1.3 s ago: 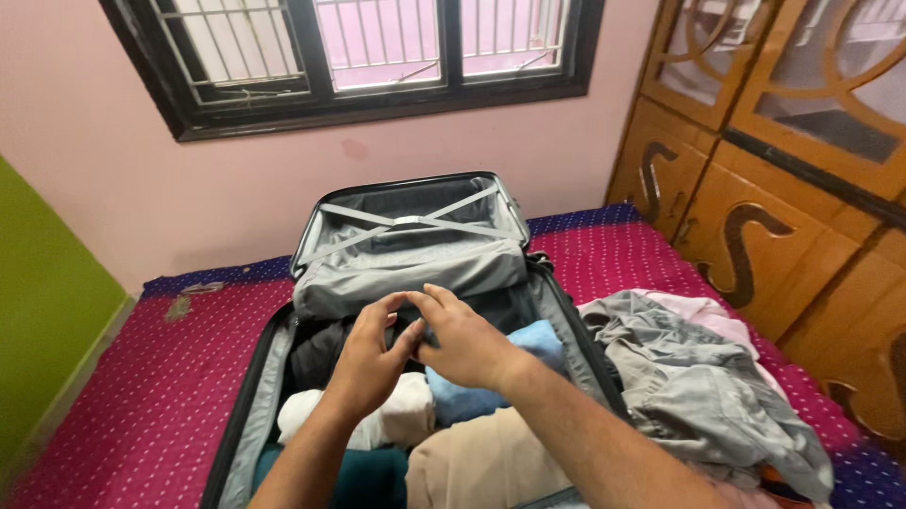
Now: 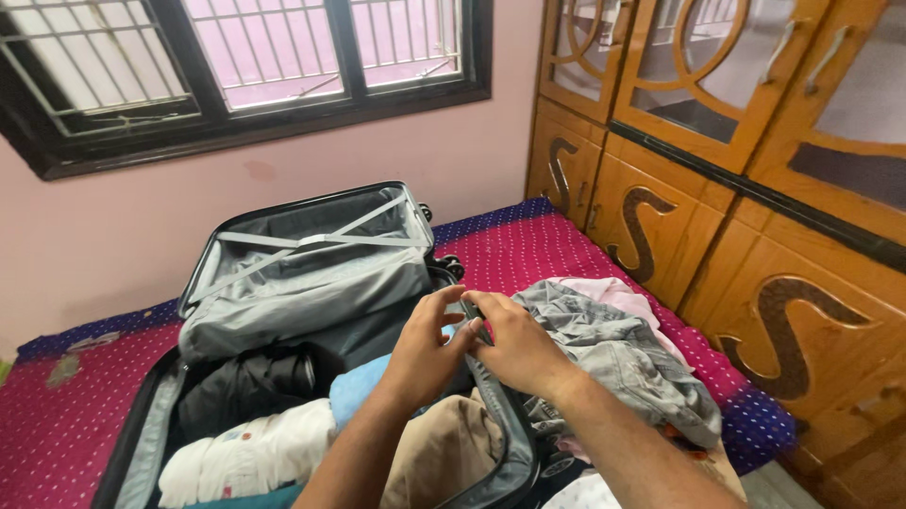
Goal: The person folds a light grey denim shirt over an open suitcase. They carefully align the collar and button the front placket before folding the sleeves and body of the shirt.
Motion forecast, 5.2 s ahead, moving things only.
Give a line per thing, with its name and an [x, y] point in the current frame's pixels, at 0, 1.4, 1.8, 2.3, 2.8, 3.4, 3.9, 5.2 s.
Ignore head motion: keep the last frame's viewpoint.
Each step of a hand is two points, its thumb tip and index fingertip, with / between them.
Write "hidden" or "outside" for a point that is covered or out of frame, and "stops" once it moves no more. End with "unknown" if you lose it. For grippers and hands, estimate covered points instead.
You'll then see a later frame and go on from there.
light grey denim shirt: [623, 361] [623, 361] [584, 360] [581, 347] [576, 322] [567, 316] [592, 361] [572, 338]
left hand: [477, 326]/[464, 290] [562, 335]/[564, 312] [563, 345]/[558, 319] [563, 360]/[555, 320] [549, 279]/[556, 274] [518, 257]/[512, 256] [601, 331]/[583, 269] [555, 319]/[535, 321]
right hand: [466, 335]/[466, 293] [568, 382]/[570, 353] [595, 371]/[586, 361] [598, 296]/[600, 282] [597, 306]/[592, 250] [634, 320]/[631, 309] [596, 266]/[599, 266] [599, 182]/[579, 176]

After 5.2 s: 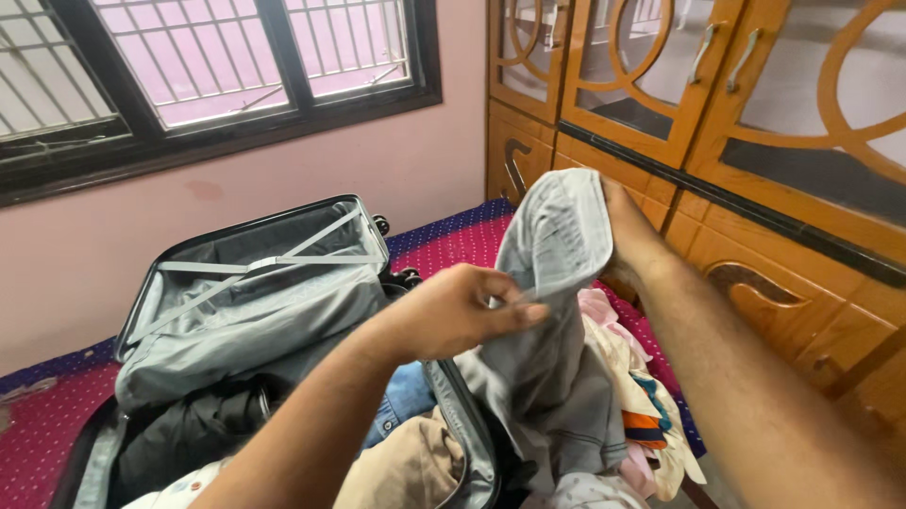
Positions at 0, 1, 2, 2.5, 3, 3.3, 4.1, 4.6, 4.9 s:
light grey denim shirt: [549, 339] [494, 301] [296, 123] [183, 227] [249, 300] [243, 316] [218, 288] [244, 291] [93, 100]
left hand: [531, 322]/[512, 323] [412, 157]/[393, 148] [129, 13]/outside outside [162, 399]/[140, 336] [167, 385]/[164, 355] [115, 296]/[132, 299] [135, 250]/[155, 230] [58, 172]/[26, 129]
right hand: [572, 184]/[552, 178] [545, 226]/[534, 221] outside [280, 115]/[251, 93] [351, 260]/[324, 237] [345, 280]/[326, 253] [280, 230]/[256, 235] [229, 159]/[217, 172] [198, 81]/[176, 81]

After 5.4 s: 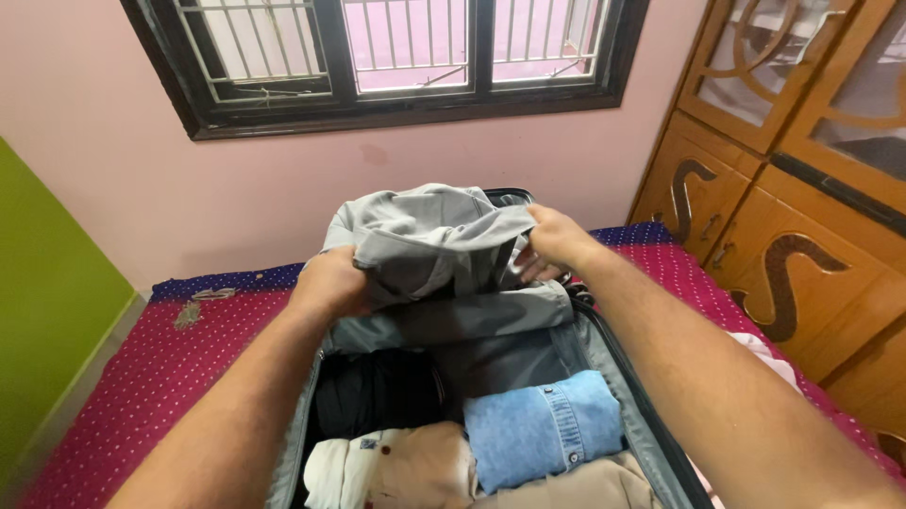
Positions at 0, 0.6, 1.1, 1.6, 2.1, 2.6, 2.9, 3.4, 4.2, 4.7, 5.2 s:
light grey denim shirt: [432, 243] [426, 312] [446, 347] [439, 381] [436, 394] [443, 388] [441, 393] [430, 356] stops
left hand: [352, 277]/[363, 259] [383, 429]/[414, 375] outside/[401, 503] outside [271, 462]/[231, 475] [278, 469]/[261, 440] [264, 421]/[260, 403] [441, 396]/[447, 381] [460, 417]/[445, 407] [443, 415]/[447, 395] [441, 413]/[442, 394]
right hand: [534, 234]/[514, 219] [578, 344]/[531, 298] [659, 441]/[595, 384] outside/[602, 462] [610, 390]/[599, 371] [595, 392]/[592, 360] [599, 366]/[598, 345] [489, 383]/[473, 379] [484, 403]/[472, 387] [485, 392]/[477, 384] [499, 395]/[481, 388]

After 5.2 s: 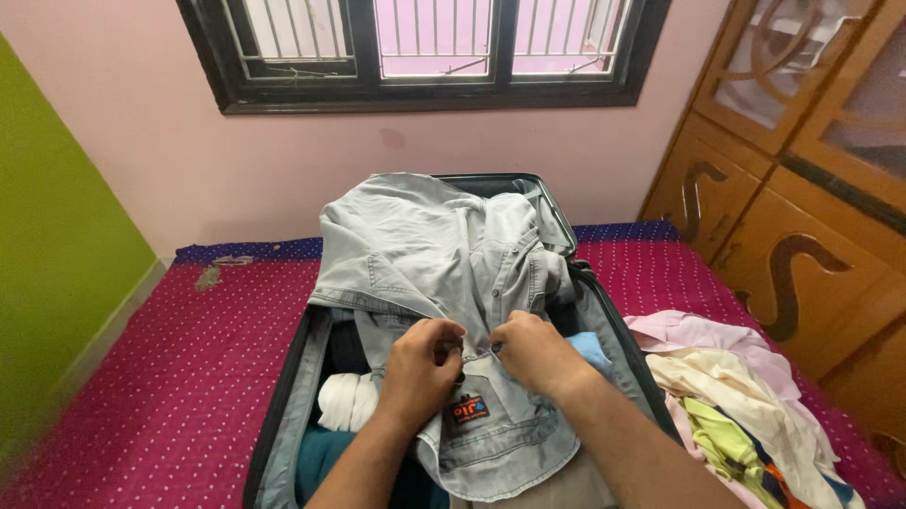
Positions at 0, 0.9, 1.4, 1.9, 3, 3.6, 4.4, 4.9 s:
left hand: [457, 350]/[459, 335] [453, 341]/[450, 329] [452, 335]/[456, 323] [460, 340]/[466, 332] [456, 338]/[467, 330] [459, 339]/[468, 333] [455, 336]/[451, 306] [456, 343]/[443, 305]
right hand: [507, 347]/[491, 341] [468, 353]/[462, 340] [475, 350]/[464, 336] [474, 356]/[473, 345] [482, 351]/[475, 339] [478, 347]/[473, 337] stops

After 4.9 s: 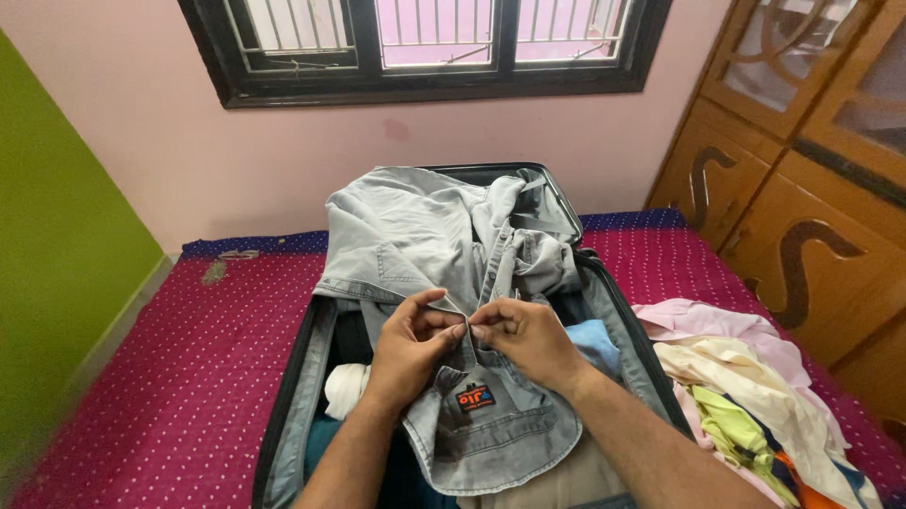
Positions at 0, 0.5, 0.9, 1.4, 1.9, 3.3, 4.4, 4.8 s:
left hand: [457, 330]/[444, 293] [456, 335]/[443, 295] [457, 340]/[443, 297] [458, 337]/[448, 305] [454, 334]/[443, 309] [464, 368]/[476, 337] [438, 316]/[424, 323] [430, 315]/[420, 309]
right hand: [476, 333]/[471, 325] [474, 340]/[464, 324] [475, 349]/[451, 329] [474, 342]/[476, 336] [474, 342]/[468, 337] [498, 321]/[491, 311] [503, 343]/[490, 334] [486, 328]/[489, 319]

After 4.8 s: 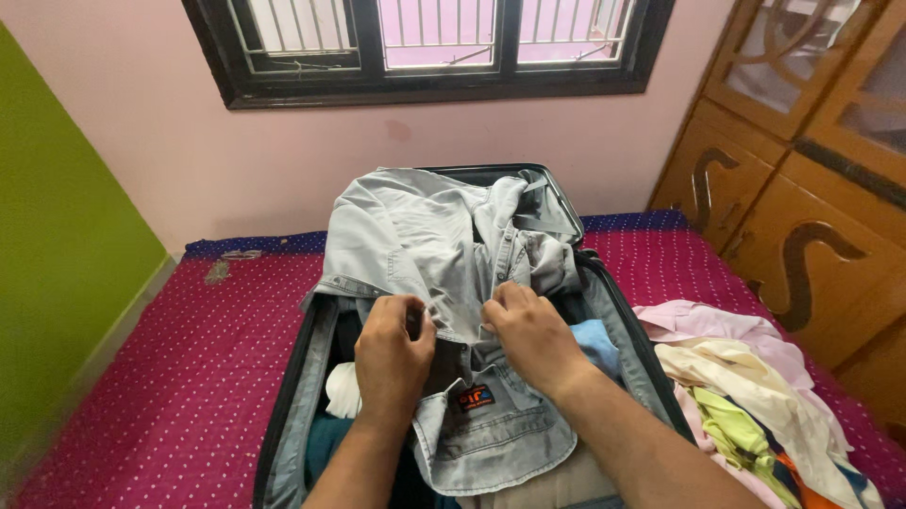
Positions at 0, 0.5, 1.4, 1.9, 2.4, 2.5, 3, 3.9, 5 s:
left hand: [430, 314]/[420, 309] [447, 319]/[448, 301] [457, 320]/[462, 309] [463, 335]/[467, 323] [461, 328]/[462, 315] [463, 331]/[464, 318] [462, 330]/[465, 308] [459, 329]/[449, 290] [453, 339]/[426, 289]
right hand: [486, 328]/[489, 319] [464, 354]/[466, 344] [472, 336]/[466, 319] [474, 322]/[477, 316] [471, 344]/[470, 332] [472, 339]/[473, 329] [472, 341]/[470, 330] [472, 337]/[473, 325] [468, 347]/[450, 331]

